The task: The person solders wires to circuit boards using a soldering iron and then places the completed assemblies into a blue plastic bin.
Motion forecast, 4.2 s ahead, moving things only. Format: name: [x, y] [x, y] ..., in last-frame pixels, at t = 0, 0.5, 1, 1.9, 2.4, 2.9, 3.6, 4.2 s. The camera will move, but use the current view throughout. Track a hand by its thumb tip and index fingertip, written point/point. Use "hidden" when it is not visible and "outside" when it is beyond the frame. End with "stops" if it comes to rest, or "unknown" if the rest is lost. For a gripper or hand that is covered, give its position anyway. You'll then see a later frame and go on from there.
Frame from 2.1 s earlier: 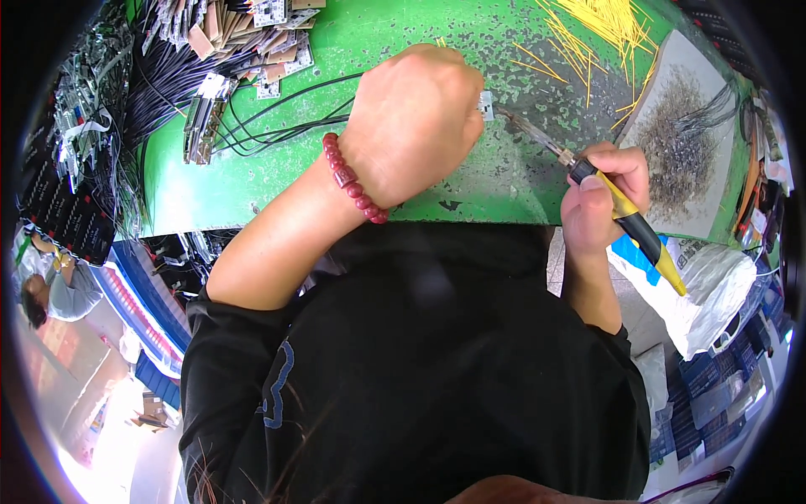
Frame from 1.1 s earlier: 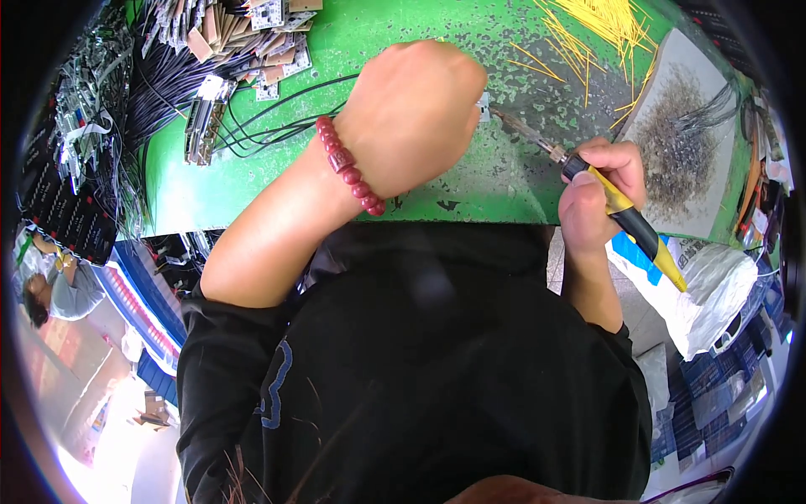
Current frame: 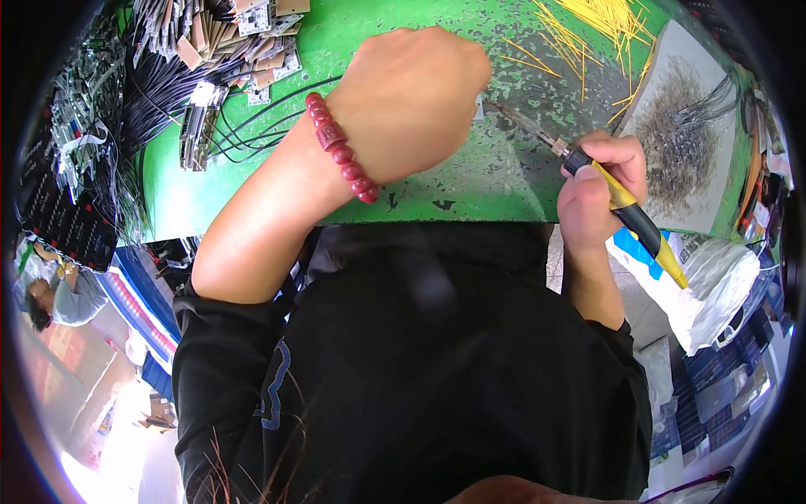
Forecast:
yellow and black soldering iron: [608, 190] [601, 186] [642, 221] [701, 224] [667, 223] [612, 186] [609, 183] [618, 185]
small circuit board with wires: [479, 108] [469, 104] [467, 96] [484, 108] [490, 108] stops
left hand: [462, 94]/[438, 92] [445, 104]/[430, 98] [440, 108]/[439, 102] [454, 116]/[456, 106] [466, 109]/[462, 104] [477, 107]/[462, 100] [474, 103]/[464, 99] [476, 100]/[458, 98]
right hand: [578, 167]/[588, 151] [576, 165]/[595, 141] [635, 200]/[642, 184] [696, 194]/[700, 191] [660, 201]/[665, 189] [582, 164]/[594, 150] [580, 164]/[592, 150] [594, 167]/[603, 151]

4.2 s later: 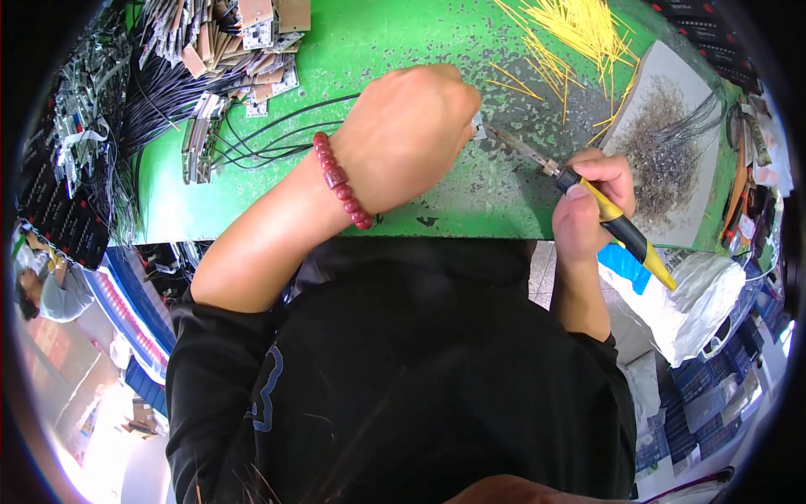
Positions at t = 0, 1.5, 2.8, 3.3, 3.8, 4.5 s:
yellow and black soldering iron: [596, 203] [564, 154] [732, 168] [627, 159] outside outside
black plastic toy car body: hidden hidden [521, 110] [417, 159] [368, 3] outside
right hand: [572, 186]/[582, 171] [533, 117]/[539, 92] [697, 102]/[733, 86] [606, 109]/[601, 95] outside outside

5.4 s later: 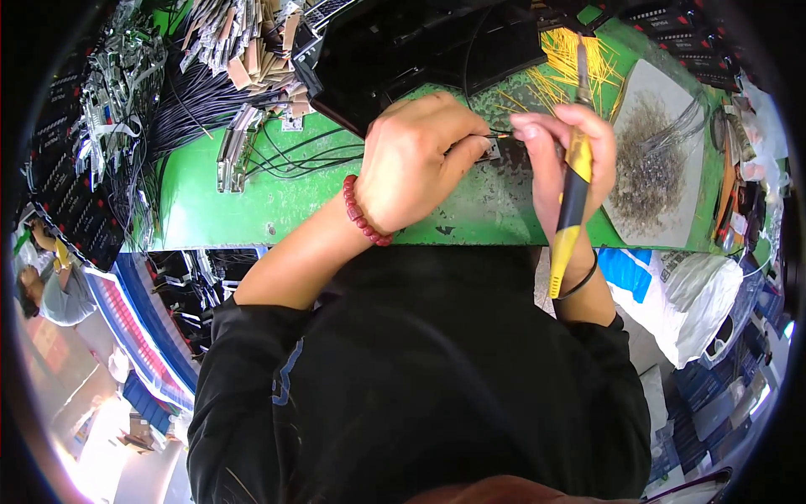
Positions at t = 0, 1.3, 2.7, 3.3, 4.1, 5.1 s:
yellow and black soldering iron: [578, 161] [565, 194] [568, 176] [530, 165] [543, 163] [528, 165]
left hand: [480, 143]/[479, 133] [480, 141]/[473, 141] [479, 149]/[470, 147] [475, 147]/[470, 143] [471, 147]/[467, 144] [479, 133]/[475, 137]
right hand: [519, 130]/[548, 109] [511, 159]/[536, 148] [514, 147]/[532, 118] [501, 142]/[501, 117] [493, 156]/[506, 120] [495, 156]/[506, 118]

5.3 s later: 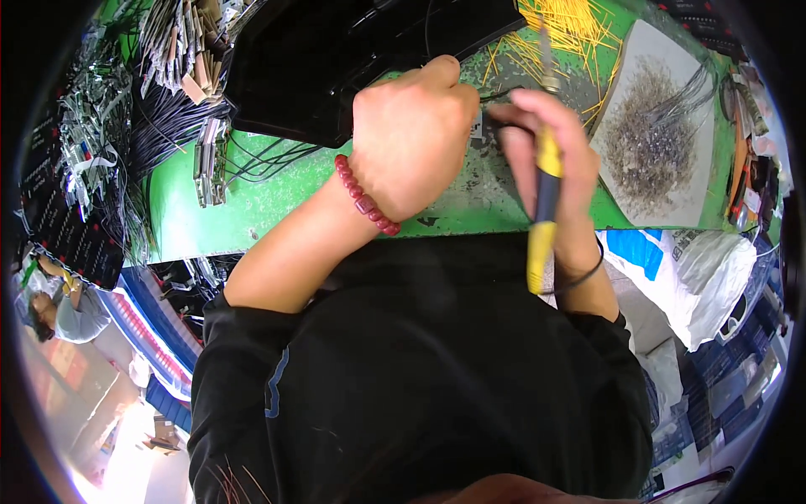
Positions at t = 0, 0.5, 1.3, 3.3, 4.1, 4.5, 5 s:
yellow and black soldering iron: [548, 157] [689, 237] [663, 230] [588, 198] [526, 177] [553, 172] [589, 214]
right hand: [498, 130]/[513, 97] [687, 210]/[687, 196] [655, 205]/[655, 192] [563, 179]/[576, 158] [489, 153]/[487, 135] [509, 134]/[519, 117] [561, 188]/[561, 144]

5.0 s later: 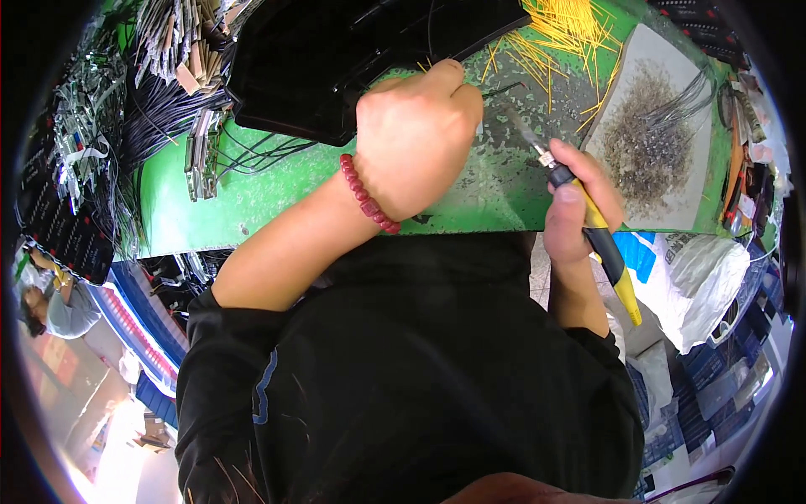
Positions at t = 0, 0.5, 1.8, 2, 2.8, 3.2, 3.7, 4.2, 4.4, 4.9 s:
yellow and black soldering iron: [584, 212] [566, 210] [539, 168] [550, 165] [592, 168] [594, 183] [587, 180] [580, 166] [582, 175] [575, 172]
small circuit board with wires: [479, 123] [478, 116] [479, 130] [479, 152] hidden hidden hidden [486, 119] stops
left hand: [459, 108]/[451, 119] [460, 109]/[449, 120] [457, 129]/[451, 125] [452, 157]/[460, 139] [488, 135]/[511, 119] [493, 147]/[499, 140] [490, 155]/[492, 146] [490, 162]/[479, 156] [488, 159]/[477, 153] [483, 169]/[477, 166]
right hand: [557, 185]/[557, 142] [527, 184]/[548, 169] [494, 139]/[512, 116] [503, 142]/[526, 116] [537, 134]/[578, 105] [534, 156]/[575, 126] [518, 160]/[565, 120] [520, 161]/[560, 110] [514, 161]/[565, 115] [510, 177]/[564, 112]

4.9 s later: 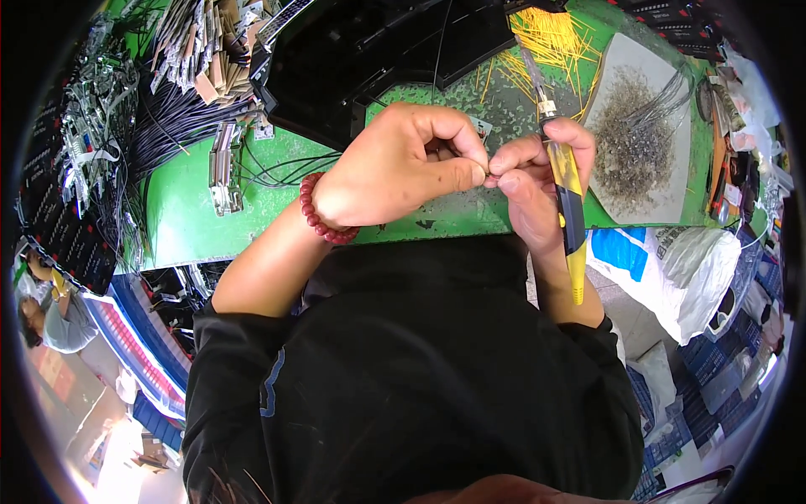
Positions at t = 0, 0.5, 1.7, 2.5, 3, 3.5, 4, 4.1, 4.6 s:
yellow and black soldering iron: [563, 171] [556, 188] [568, 229] [571, 228] [566, 227] [583, 226] [556, 209] [529, 183] [580, 197]
small circuit board with wires: [481, 129] [481, 129] [481, 135] [481, 134] [481, 134] [481, 135] [484, 139] [488, 150] [482, 160]
black plastic toy car body: [378, 54] [378, 54] [378, 54] [378, 54] [378, 54] [378, 54] [378, 54] [378, 54] [408, 26]
left hand: [481, 174]/[476, 171] [478, 168]/[476, 161] [463, 148]/[465, 144] [464, 146]/[465, 143] [464, 145]/[464, 145] [465, 147]/[464, 147] [462, 145]/[464, 143] [462, 150]/[465, 142] [422, 145]/[463, 113]
right hand: [506, 179]/[551, 119] [496, 169]/[540, 140] [532, 215]/[551, 194] [536, 216]/[553, 196] [531, 216]/[549, 196] [551, 216]/[565, 192] [517, 173]/[522, 157] [502, 172]/[498, 159] [505, 153]/[553, 130]

